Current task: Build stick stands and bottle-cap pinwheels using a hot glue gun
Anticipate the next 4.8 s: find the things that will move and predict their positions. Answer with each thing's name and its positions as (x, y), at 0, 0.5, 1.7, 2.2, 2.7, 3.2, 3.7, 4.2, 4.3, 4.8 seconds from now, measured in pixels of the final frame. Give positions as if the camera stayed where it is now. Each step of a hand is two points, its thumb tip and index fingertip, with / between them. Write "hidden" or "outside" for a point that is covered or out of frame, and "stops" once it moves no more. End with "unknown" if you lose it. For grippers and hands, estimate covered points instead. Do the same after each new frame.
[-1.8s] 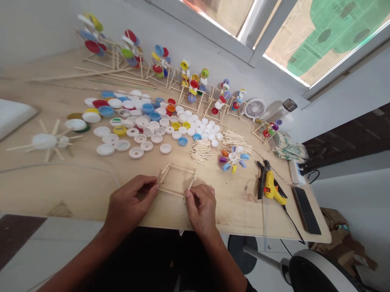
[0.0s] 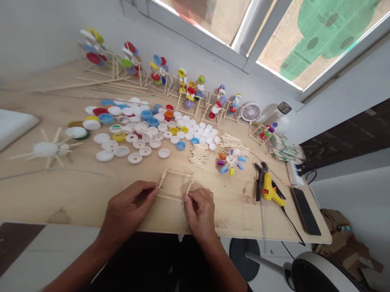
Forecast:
wooden stick stand: (175, 184) (175, 185) (173, 183) (173, 183) (174, 183) (176, 185) (191, 180) (207, 166) (211, 162) (227, 142)
left hand: (157, 190)/(157, 191) (157, 190)/(156, 191) (154, 190)/(152, 188) (156, 188)/(154, 187) (156, 188)/(155, 189) (161, 192)/(159, 191) (175, 184)/(173, 182) (191, 168)/(189, 166) (195, 164)/(193, 163) (215, 140)/(212, 139)
right hand: (188, 195)/(184, 204) (189, 195)/(185, 204) (186, 197)/(183, 203) (187, 196)/(183, 203) (188, 196)/(183, 204) (191, 199)/(186, 206) (205, 193)/(201, 201) (218, 180)/(214, 187) (221, 176)/(217, 184) (236, 155)/(233, 161)

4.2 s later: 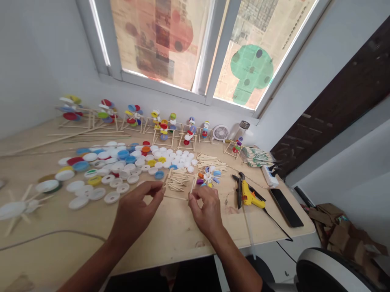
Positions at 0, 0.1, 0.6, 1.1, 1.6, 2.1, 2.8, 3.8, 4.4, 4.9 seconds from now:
wooden stick stand: (179, 184) (182, 180) (194, 161) (205, 144) (207, 142) (206, 144) (203, 145) stops
left hand: (163, 189)/(162, 189) (166, 184)/(166, 184) (181, 161)/(180, 161) (195, 145)/(194, 145) (200, 141)/(199, 142) (198, 145)/(199, 146) (196, 145)/(196, 144) (194, 146)/(194, 147) stops
right hand: (192, 195)/(189, 202) (194, 190)/(192, 199) (204, 170)/(203, 175) (212, 154)/(211, 159) (213, 147)/(212, 151) (212, 148)/(211, 151) (210, 148)/(208, 150) stops

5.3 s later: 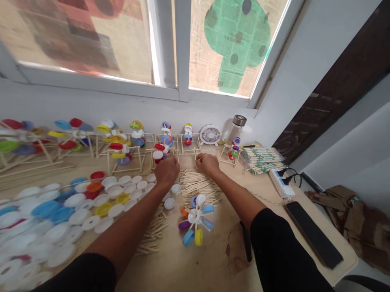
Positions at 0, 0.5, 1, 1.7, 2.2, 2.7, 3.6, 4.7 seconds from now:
right hand: (197, 162)/(196, 162) (197, 163)/(195, 163) (198, 162)/(196, 163) (198, 163)/(196, 162) (197, 164)/(195, 163) (198, 164)/(196, 163) (202, 160)/(199, 161) (185, 217)/(189, 214)

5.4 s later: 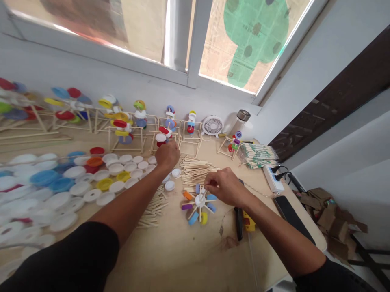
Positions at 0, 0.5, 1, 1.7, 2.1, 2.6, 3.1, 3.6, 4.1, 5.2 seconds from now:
multicolored bottle-cap pinwheel: (199, 203) (197, 205) (198, 209) (209, 203) (214, 196) (219, 196) (216, 152) (210, 132) (200, 136) (195, 141)
right hand: (208, 187)/(206, 191) (214, 200)/(212, 210) (207, 199)/(207, 210) (228, 201)/(229, 210) (234, 200)/(232, 205) (225, 196)/(227, 205) (217, 152)/(220, 159) (212, 133)/(210, 137) (203, 134)/(202, 139) (200, 140)/(196, 141)

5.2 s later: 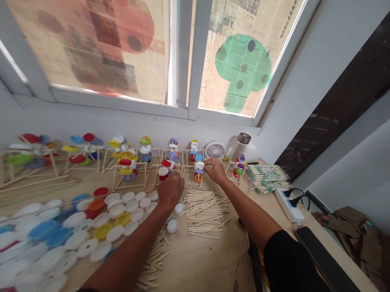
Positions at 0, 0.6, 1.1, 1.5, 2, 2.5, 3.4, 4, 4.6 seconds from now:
left hand: (180, 179)/(178, 183) (180, 180)/(178, 183) (180, 180)/(178, 184) (180, 180)/(178, 184) (184, 172)/(182, 168) (185, 170)/(185, 170) stops
right hand: (204, 168)/(200, 169) (202, 168)/(200, 168) (203, 167)/(199, 168) (202, 168)/(199, 168) (202, 168)/(199, 168) (202, 168)/(199, 168) (202, 170)/(200, 167) (203, 173)/(202, 161) (202, 172)/(203, 160)

